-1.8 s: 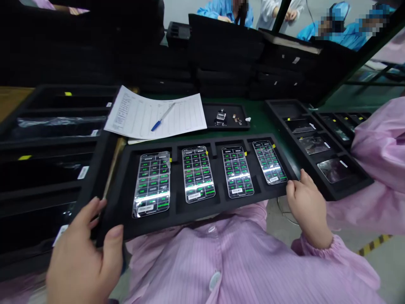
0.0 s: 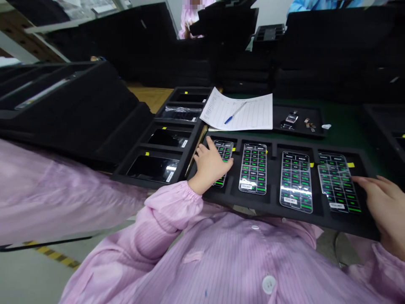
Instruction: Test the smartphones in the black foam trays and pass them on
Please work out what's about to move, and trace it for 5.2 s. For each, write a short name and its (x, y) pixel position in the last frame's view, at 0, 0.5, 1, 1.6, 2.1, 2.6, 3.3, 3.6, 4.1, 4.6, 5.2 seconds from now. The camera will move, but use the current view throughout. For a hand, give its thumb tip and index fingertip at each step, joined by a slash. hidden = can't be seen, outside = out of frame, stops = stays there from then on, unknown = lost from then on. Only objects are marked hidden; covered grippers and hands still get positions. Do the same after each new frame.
left hand: (229, 159)/(206, 137) (224, 157)/(204, 135) (225, 156)/(203, 135) (271, 162)/(274, 138) (262, 160)/(272, 142) (265, 160)/(273, 143) (212, 169)/(219, 157) (208, 171)/(214, 156) (212, 173)/(217, 157) (213, 170)/(217, 154) (202, 167)/(208, 153)
right hand: (363, 183)/(349, 179) (329, 184)/(321, 172) (303, 187)/(300, 173) (303, 186)/(299, 174) (334, 185)/(341, 164) (308, 185)/(297, 172) (266, 179)/(256, 165) (264, 186)/(255, 174) (311, 192)/(304, 182) (371, 200)/(362, 187) (385, 203)/(388, 188)

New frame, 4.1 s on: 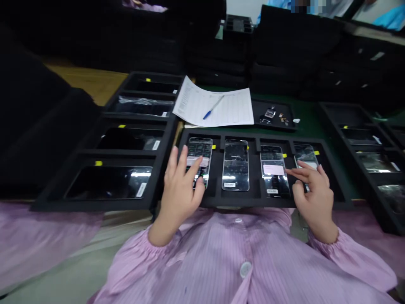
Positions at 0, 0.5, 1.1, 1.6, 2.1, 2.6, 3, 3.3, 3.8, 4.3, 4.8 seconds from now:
black foam tray with four phones: (256, 169) (256, 169) (256, 169) (256, 169) (256, 169) (256, 169) (256, 169) (257, 172) (269, 178) (215, 144) (97, 149)
left hand: (200, 177)/(203, 158) (201, 174)/(203, 155) (188, 173)/(194, 155) (184, 171)/(181, 152) (184, 171)/(180, 153) (183, 172)/(181, 152) (185, 169)/(178, 152) (183, 166)/(177, 150) (154, 181)/(158, 165) (93, 234)/(116, 215) (55, 232)/(44, 218)
right hand: (297, 182)/(290, 174) (337, 181)/(331, 171) (345, 181)/(345, 170) (289, 113)/(279, 107) (280, 111)/(271, 109) (291, 109)/(279, 98) (340, 169)/(338, 162) (339, 192)/(338, 193) unknown

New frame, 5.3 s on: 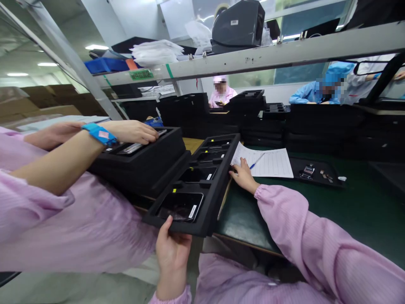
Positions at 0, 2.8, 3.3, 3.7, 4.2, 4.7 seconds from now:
black foam tray with four phones: (201, 176) (205, 166) stops
black foam tray with three phones: (392, 176) outside outside (388, 227) (323, 223) (312, 218)
right hand: (231, 172)/(230, 170) outside outside outside outside outside

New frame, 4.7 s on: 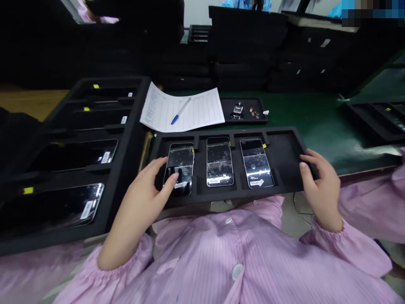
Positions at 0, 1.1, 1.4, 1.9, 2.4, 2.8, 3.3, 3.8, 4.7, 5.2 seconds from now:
left hand: (176, 172)/(170, 158) (191, 163)/(192, 147) (193, 159)/(188, 144) (226, 157)/(225, 141) (227, 159)/(223, 143) (170, 190)/(177, 179) (194, 196)/(208, 184) (180, 173)/(189, 144) (155, 183)/(156, 163) (167, 170)/(172, 157)
right hand: (302, 164)/(297, 159) (238, 157)/(257, 144) (245, 160)/(257, 144) (264, 162)/(261, 153) (268, 160)/(262, 155) (260, 189)/(253, 181) (261, 169)/(255, 160) (271, 167)/(264, 156) (265, 160)/(262, 141) (228, 164)/(219, 154)

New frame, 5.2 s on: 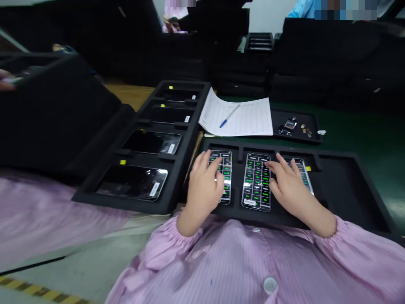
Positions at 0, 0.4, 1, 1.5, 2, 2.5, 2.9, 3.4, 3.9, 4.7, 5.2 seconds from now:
left hand: (217, 170)/(222, 159) (221, 171)/(223, 156) (218, 173)/(220, 158) (218, 186)/(222, 169) (215, 191)/(220, 172) (217, 184)/(223, 168) (217, 182)/(220, 165) (218, 182)/(221, 165) (227, 177)/(228, 162) (223, 147)/(220, 148) unknown
right hand: (273, 179)/(264, 166) (275, 180)/(268, 166) (272, 187)/(264, 173) (271, 202)/(259, 193) (309, 182)/(301, 171) (311, 201)/(300, 195) (319, 190)/(317, 170) (284, 187)/(277, 166) (286, 185)/(281, 163) (310, 158)/(308, 159) unknown

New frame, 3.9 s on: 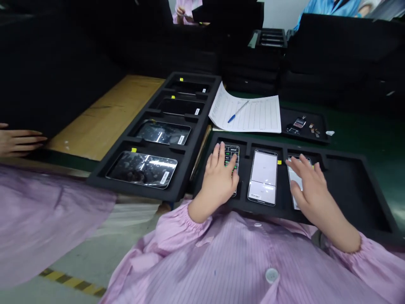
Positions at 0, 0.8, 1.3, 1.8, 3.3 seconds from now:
smartphone with yellow tag: (230, 168) (229, 168) (227, 167) (225, 167) (223, 176)
smartphone with yellow tag: (301, 182) (312, 182) (314, 182) (317, 181) (295, 194)
left hand: (234, 171)/(236, 157) (232, 141)/(229, 142) unknown
right hand: (293, 182)/(289, 160) (318, 157)/(316, 158) unknown

